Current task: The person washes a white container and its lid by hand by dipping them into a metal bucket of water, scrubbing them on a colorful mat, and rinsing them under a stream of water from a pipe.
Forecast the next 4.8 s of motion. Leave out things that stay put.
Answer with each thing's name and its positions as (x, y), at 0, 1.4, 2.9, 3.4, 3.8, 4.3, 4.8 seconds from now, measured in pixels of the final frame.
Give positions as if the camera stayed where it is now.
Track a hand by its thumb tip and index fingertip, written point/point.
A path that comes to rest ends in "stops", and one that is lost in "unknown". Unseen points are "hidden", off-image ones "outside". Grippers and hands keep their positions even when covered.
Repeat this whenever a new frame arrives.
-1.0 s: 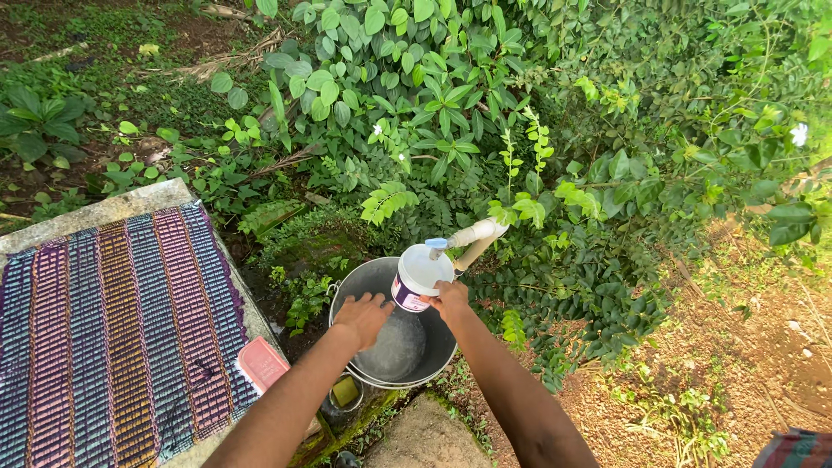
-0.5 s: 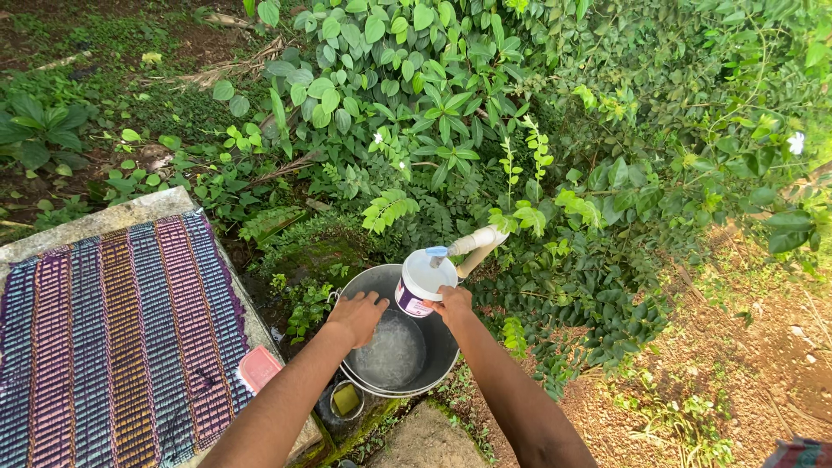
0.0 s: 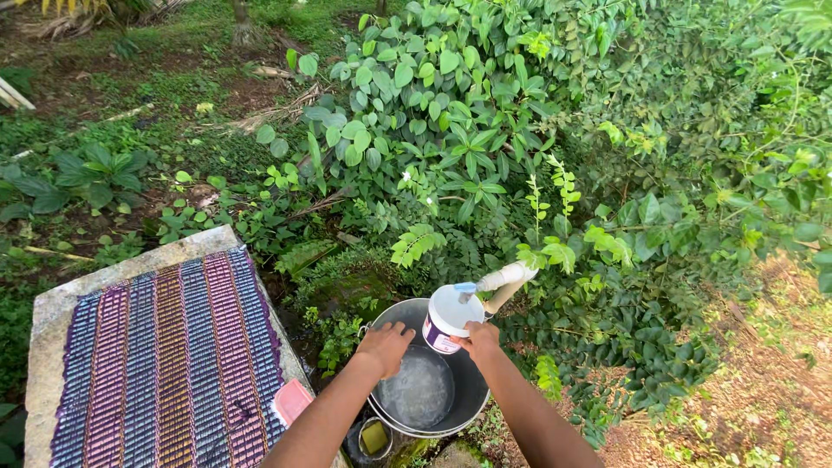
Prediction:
white plastic tub with purple label: (451, 319) (455, 321) (227, 424) (227, 428) (215, 437) outside (205, 436)
left hand: (393, 363)/(409, 334) (399, 360)/(416, 329) outside/(209, 459) outside/(206, 454) (200, 466)/(221, 448) outside (208, 457)/(217, 438)
right hand: (464, 323)/(468, 321) (470, 328)/(474, 320) (260, 414)/(255, 401) (269, 369)/(262, 382) (275, 362)/(262, 378) (194, 448)/(187, 433) (274, 373)/(267, 370)

